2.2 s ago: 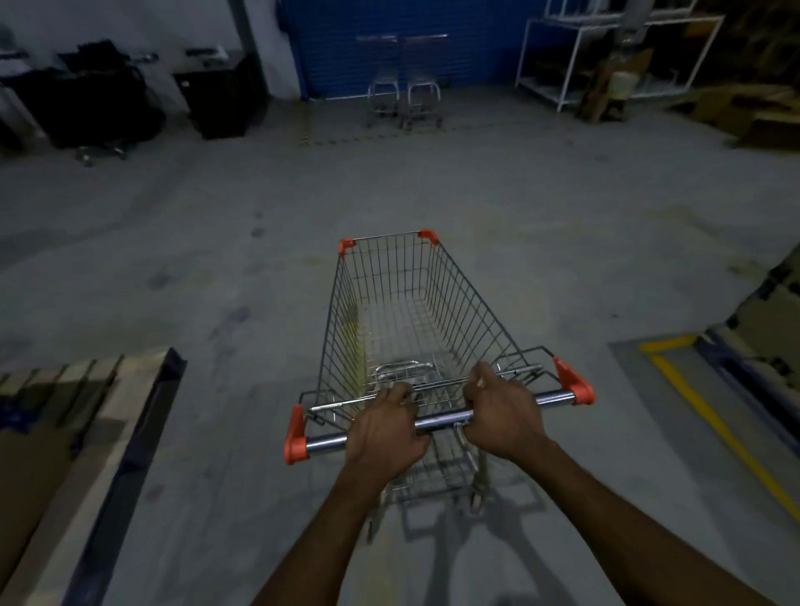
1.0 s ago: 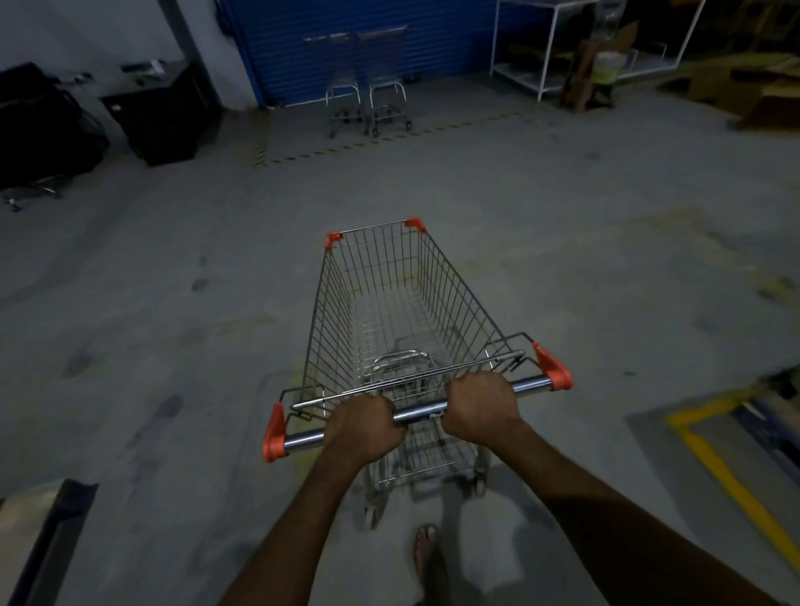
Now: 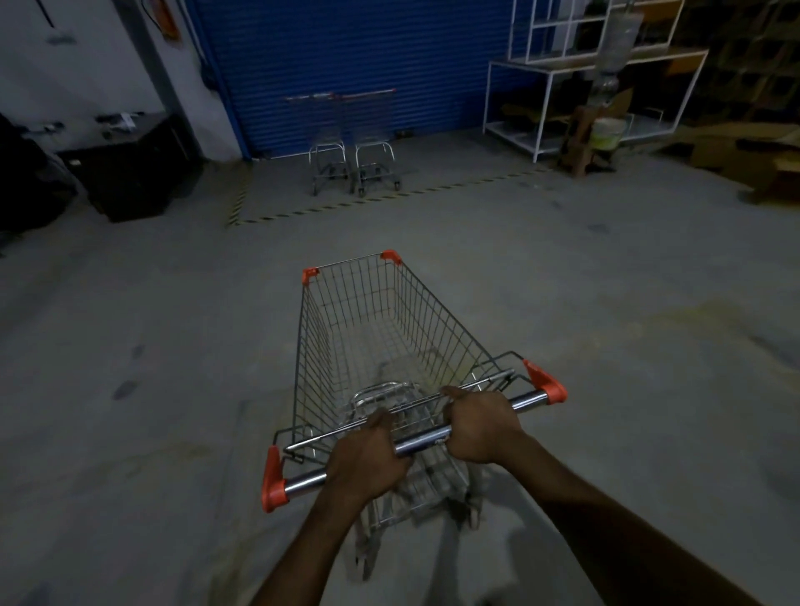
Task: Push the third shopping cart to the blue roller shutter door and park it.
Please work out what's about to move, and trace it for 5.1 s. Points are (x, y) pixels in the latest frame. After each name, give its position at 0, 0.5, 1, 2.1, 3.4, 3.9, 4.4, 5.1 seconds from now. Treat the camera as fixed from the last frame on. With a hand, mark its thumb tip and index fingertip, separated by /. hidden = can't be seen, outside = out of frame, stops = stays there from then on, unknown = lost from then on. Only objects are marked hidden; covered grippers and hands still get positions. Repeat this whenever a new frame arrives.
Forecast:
wire shopping cart with two orange front corners: (381, 379) (407, 250) (388, 190) (392, 122) (407, 91) (412, 84) (424, 80) (431, 71)
left hand: (412, 449)/(398, 413) (420, 315)/(406, 299) (405, 233)/(397, 227) (394, 160)/(386, 164) (402, 118)/(399, 120) (410, 106)/(410, 108) (423, 97)/(423, 98) (429, 89)/(428, 90)
right hand: (452, 431)/(454, 414) (443, 300)/(435, 290) (420, 230)/(414, 220) (406, 159)/(410, 160) (411, 115)/(415, 118) (421, 110)/(423, 108) (432, 102)/(435, 99) (440, 91)/(442, 91)

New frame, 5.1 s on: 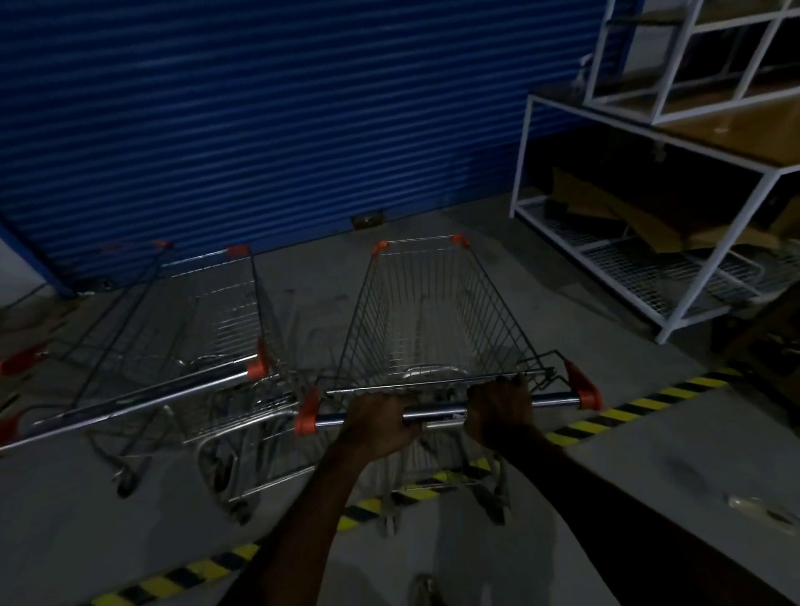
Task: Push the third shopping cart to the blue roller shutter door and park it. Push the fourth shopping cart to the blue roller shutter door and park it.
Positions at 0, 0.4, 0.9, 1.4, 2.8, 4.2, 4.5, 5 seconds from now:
wire shopping cart with two orange front corners: (431, 354) (396, 285) (368, 247) (355, 229) (350, 286) hidden hidden hidden
left hand: (424, 422)/(415, 405) (397, 347)/(393, 338) (372, 320)/(365, 288) (355, 317)/(338, 282) (227, 508)/(176, 482) unknown
right hand: (481, 417)/(489, 417) (446, 338)/(454, 340) (417, 288)/(423, 293) (383, 269)/(382, 252) (257, 441)/(254, 421) unknown

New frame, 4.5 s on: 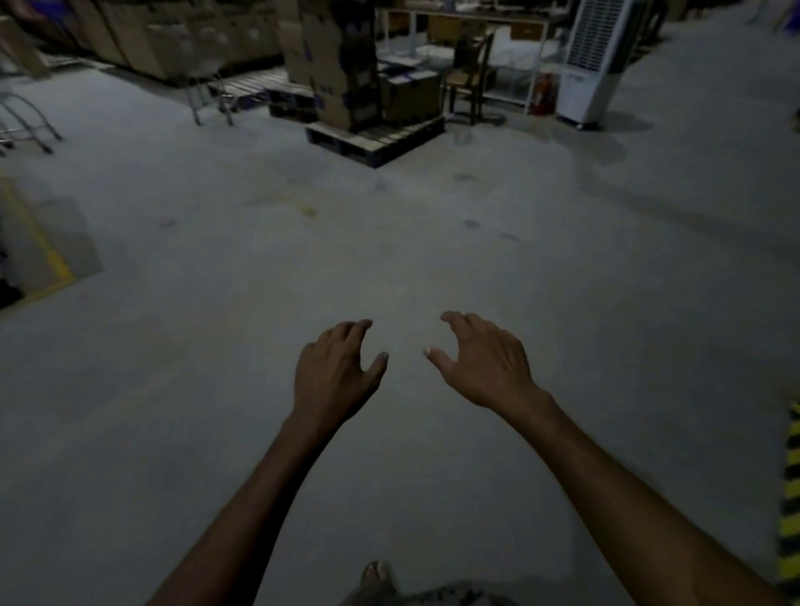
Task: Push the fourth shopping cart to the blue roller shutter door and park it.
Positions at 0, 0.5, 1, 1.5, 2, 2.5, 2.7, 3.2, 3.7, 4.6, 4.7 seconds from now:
left hand: (380, 349)/(362, 320) (310, 247)/(296, 231) (257, 175)/(240, 161) (177, 144)/(164, 132) (153, 118)/(141, 112) (137, 87)/(131, 88) (132, 81)/(129, 86) (110, 60)/(107, 60) (91, 57)/(87, 55) (69, 43)/(66, 40) (73, 42)/(70, 39)
right hand: (423, 339)/(440, 308) (327, 237)/(341, 228) (273, 164)/(282, 166) (191, 133)/(199, 134) (166, 109)/(171, 105) (149, 83)/(156, 87) (141, 80)/(150, 87) (123, 59)/(130, 64) (103, 54)/(109, 58) (76, 38)/(82, 42) (81, 38)/(87, 40)

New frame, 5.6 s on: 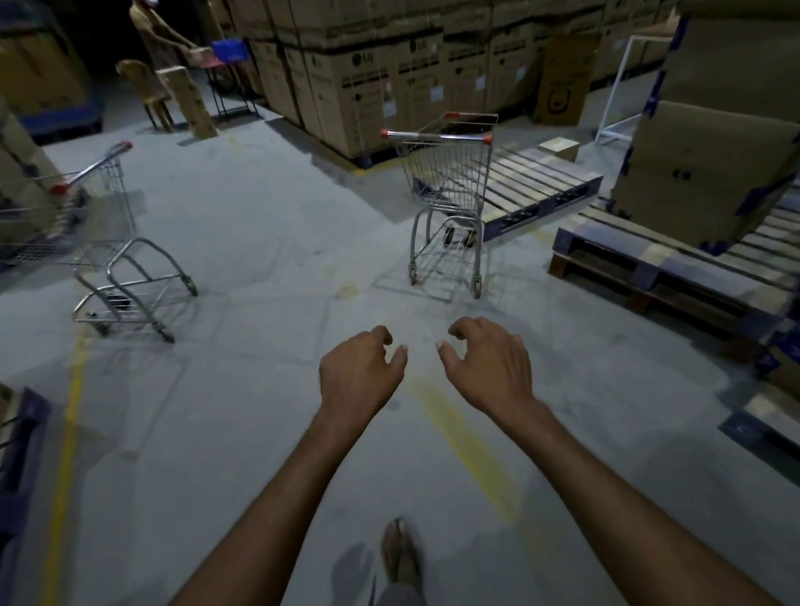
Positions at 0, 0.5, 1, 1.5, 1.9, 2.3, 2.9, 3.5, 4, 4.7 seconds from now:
wire shopping cart with one orange front corner: (449, 194) (449, 194) (449, 194) (449, 194) (460, 190) (462, 192) (461, 202) (466, 218) (475, 230) (485, 261)
left hand: (403, 337)/(389, 333) (408, 217)/(400, 207) (428, 163)/(424, 146) (431, 133)/(428, 117) (423, 148)/(427, 134) (423, 152)/(427, 140) (426, 154)/(429, 153) (423, 173)/(426, 174) (397, 181)/(407, 178) (368, 200)/(380, 199)
right hand: (441, 336)/(452, 327) (430, 217)/(440, 208) (449, 162)/(453, 149) (445, 139)/(448, 120) (447, 153)/(451, 131) (443, 148)/(452, 136) (453, 158)/(461, 157) (443, 177)/(448, 179) (417, 187)/(425, 186) (371, 196)/(391, 202)

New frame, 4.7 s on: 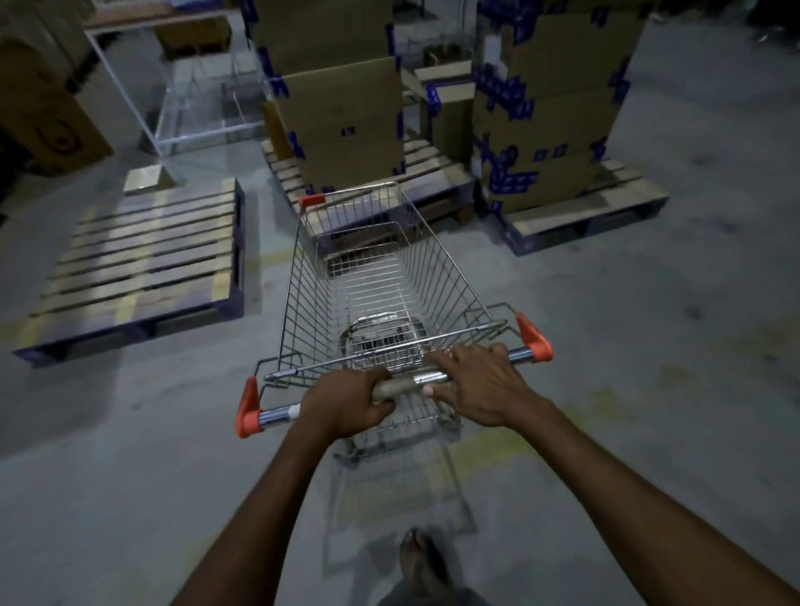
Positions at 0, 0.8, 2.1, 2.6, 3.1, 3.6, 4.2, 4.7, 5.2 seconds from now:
wire shopping cart with one orange front corner: (381, 312) (506, 348) (730, 358) outside outside outside outside outside outside
left hand: (395, 400)/(390, 379) (476, 468)/(471, 443) (716, 400)/(753, 357) outside outside outside outside outside outside
right hand: (426, 386)/(430, 357) (515, 485)/(536, 472) (773, 436)/outside outside outside outside outside outside outside

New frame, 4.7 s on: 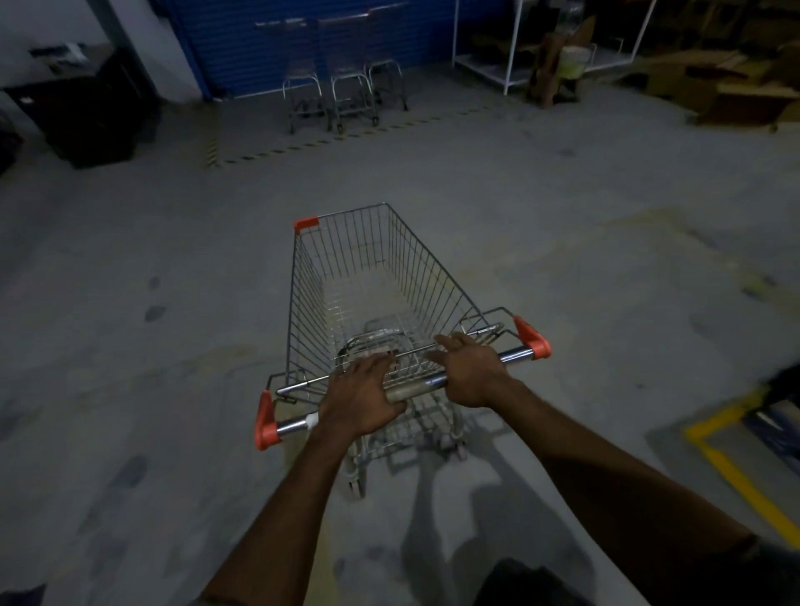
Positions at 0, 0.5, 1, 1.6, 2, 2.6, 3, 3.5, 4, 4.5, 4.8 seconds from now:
wire shopping cart with one orange front corner: (375, 329) (375, 218) (368, 158) (365, 112) (379, 91) (380, 68) (379, 55) (388, 39) (396, 31) (402, 21) (409, 17)
left hand: (406, 398)/(391, 349) (368, 266)/(358, 260) (370, 190)/(361, 188) (358, 132)/(356, 128) (368, 112)/(365, 113) (373, 81)/(372, 75) (371, 70)/(372, 61) (376, 47)/(378, 46) (391, 41)/(392, 36) (393, 33)/(395, 29) (403, 23)/(404, 22)
right hand: (446, 381)/(427, 345) (403, 258)/(408, 254) (396, 183)/(401, 182) (375, 137)/(381, 134) (386, 109)/(391, 112) (388, 85)/(393, 87) (384, 71)/(389, 64) (389, 55)/(393, 48) (401, 43)/(403, 38) (403, 32)/(407, 29) (411, 28)/(415, 25)

